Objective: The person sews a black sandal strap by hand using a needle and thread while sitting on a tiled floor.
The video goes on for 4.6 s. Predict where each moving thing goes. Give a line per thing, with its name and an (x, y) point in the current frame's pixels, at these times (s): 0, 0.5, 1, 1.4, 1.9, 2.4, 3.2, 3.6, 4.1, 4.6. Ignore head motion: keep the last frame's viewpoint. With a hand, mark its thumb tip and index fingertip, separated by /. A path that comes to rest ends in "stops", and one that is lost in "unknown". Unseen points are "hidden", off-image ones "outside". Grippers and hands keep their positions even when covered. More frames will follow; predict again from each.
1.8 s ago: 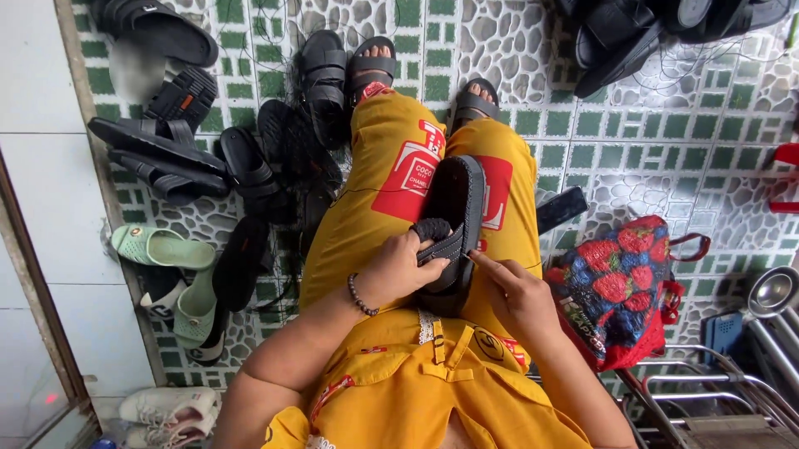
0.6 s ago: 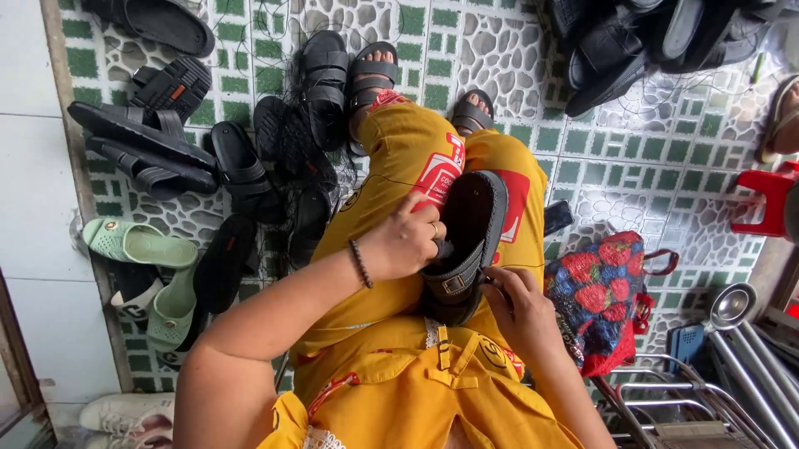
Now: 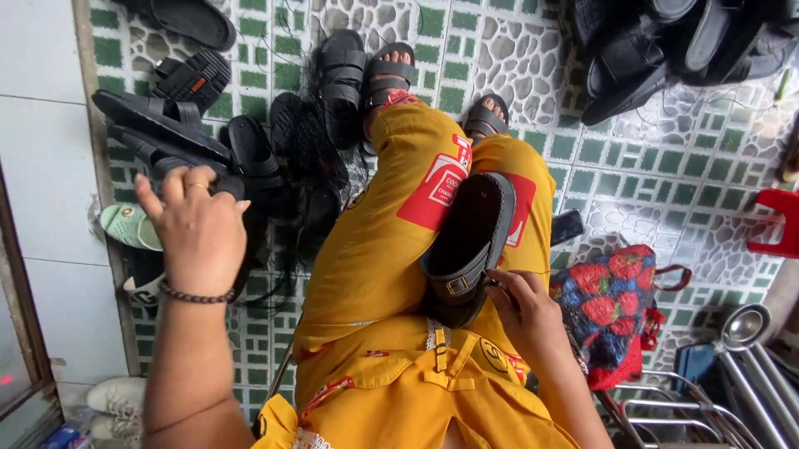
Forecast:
black sandal with buckle strap: (468, 247) (472, 247) (470, 241) (471, 243) (476, 245) (469, 249) (484, 247) (480, 241) (482, 244) (483, 252)
wooden-handled sewing awl with thread: (493, 282) (498, 282) (500, 277) (512, 284) (526, 291) (538, 281) (532, 306) (518, 289) (511, 286) (553, 284)
left hand: (272, 208)/(252, 200) (433, 273)/(427, 254) (447, 263)/(441, 259) (469, 259)/(485, 228) (473, 239)/(469, 236) (400, 195)/(395, 211) (476, 268)/(477, 274) (499, 205)/(507, 193) (443, 195)/(446, 193) (434, 198)/(430, 191)
right hand: (491, 289)/(490, 270) (493, 296)/(491, 271) (493, 288)/(491, 270) (560, 297)/(559, 290) (502, 296)/(516, 276) (523, 273)/(532, 258) (503, 293)/(499, 289) (493, 272)/(490, 278) (493, 267)/(489, 272) (541, 272)/(528, 259)

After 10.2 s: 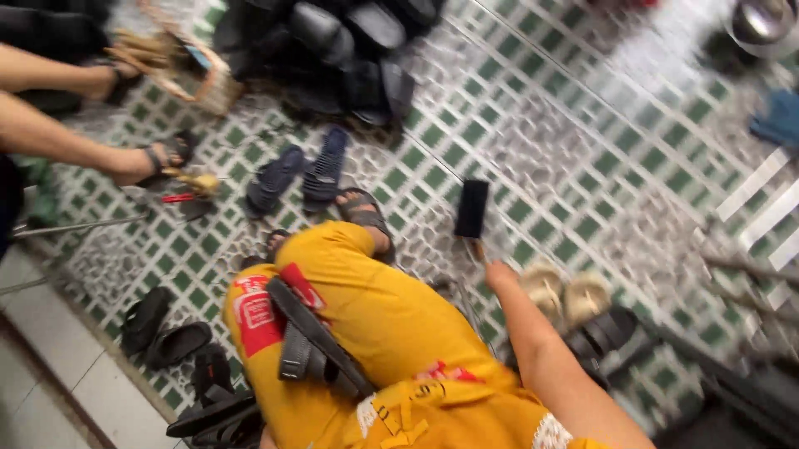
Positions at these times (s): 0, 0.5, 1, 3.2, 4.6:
right hand: (490, 279)/(488, 266) (494, 303)/(489, 282) (500, 336)/(490, 317) (361, 269)/(363, 247) (331, 335)/(307, 330)

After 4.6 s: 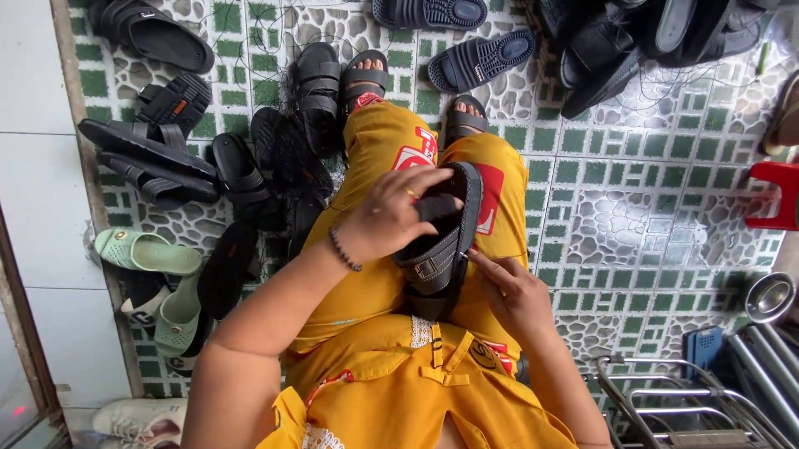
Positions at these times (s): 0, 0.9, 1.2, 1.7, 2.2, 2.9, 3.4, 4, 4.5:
wooden-handled sewing awl with thread: (477, 262) (495, 262) (492, 262) (475, 260) (503, 266) (540, 274) (484, 292) (490, 267) hidden
left hand: (436, 226)/(433, 207) (464, 231)/(465, 207) (471, 225)/(474, 206) (407, 252)/(393, 256) (443, 239)/(432, 236) (432, 241)/(453, 233) (447, 239)/(441, 237) (349, 184)/(348, 182) (416, 248)/(401, 209)
right hand: (487, 276)/(471, 253) (488, 283)/(480, 252) (488, 276)/(483, 255) (473, 272)/(465, 252) (472, 268)/(471, 253) (547, 284)/(539, 250) (457, 290)/(461, 274) (485, 267)/(489, 250) (614, 281)/(621, 271)

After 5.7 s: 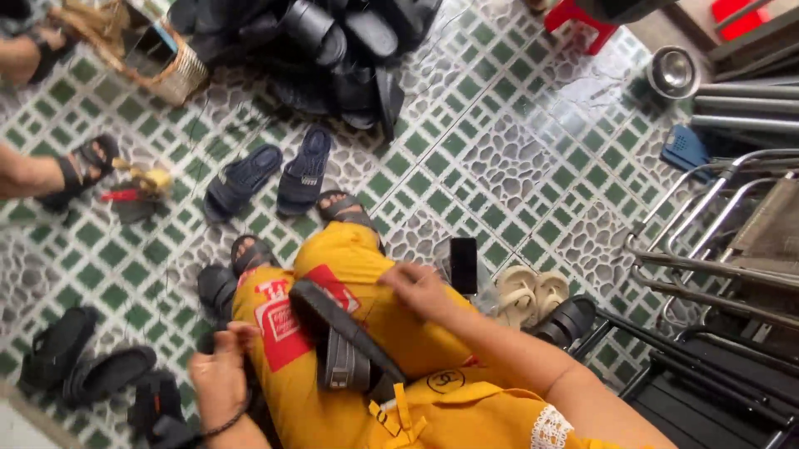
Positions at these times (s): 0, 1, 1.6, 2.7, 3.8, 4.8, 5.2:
black sandal with buckle strap: (343, 339) (330, 332) (327, 334) (341, 334) (332, 339) (342, 340) (314, 341)
wooden-handled sewing awl with thread: hidden (365, 332) (357, 335) (363, 333) (410, 306) (570, 203) (398, 322)
left hand: (232, 327)/(242, 326) (353, 348)/(345, 342) (343, 350)/(336, 336) (325, 405)/(321, 397) (298, 326)/(292, 324) (207, 409)/(173, 403) (320, 348)/(321, 340)
right hand: (385, 277)/(382, 285) (381, 335)/(359, 331) (373, 339)/(356, 336) (362, 344)/(359, 330) (396, 326)/(386, 292) (553, 190)/(548, 187) (384, 333)/(385, 334)

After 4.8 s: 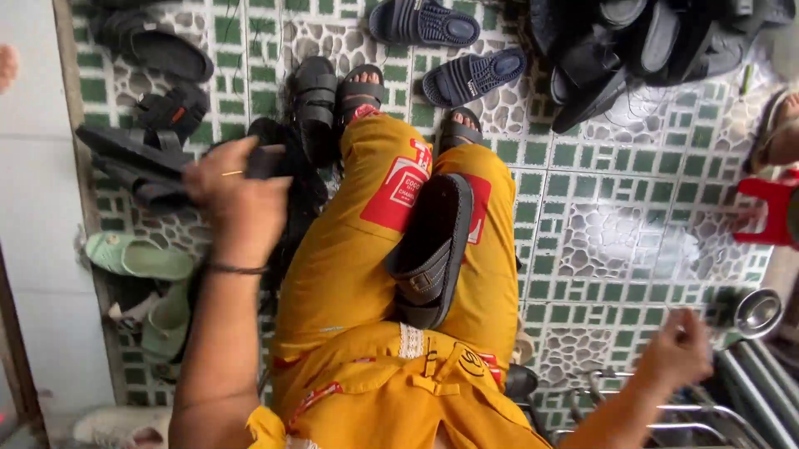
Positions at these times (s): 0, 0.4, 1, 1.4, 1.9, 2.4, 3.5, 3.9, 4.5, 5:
black sandal with buckle strap: (434, 249) (427, 232) (427, 230) (430, 238) (436, 244) (437, 232) (434, 242) (435, 244) (431, 245) (445, 236)
wooden-handled sewing awl with thread: (680, 332) (492, 284) (539, 277) (472, 259) (474, 250) (466, 252) (535, 274) (483, 306) (482, 282) (481, 264)
left hand: (278, 185)/(263, 153) (434, 245)/(436, 239) (366, 161)/(369, 166) (436, 227)/(429, 206) (460, 239)/(461, 204) (412, 241)/(396, 240) (428, 228)/(424, 227) (432, 238)/(424, 241) (223, 171)/(232, 160) (421, 284)/(403, 285)
right hand: (678, 311)/(678, 305) (472, 280)/(467, 280) (548, 253)/(526, 257) (476, 269)/(462, 246) (476, 260)/(467, 248) (461, 264)/(459, 246) (524, 289)/(522, 251) (465, 303)/(468, 282) (577, 315)/(581, 308) (477, 276)/(483, 256)

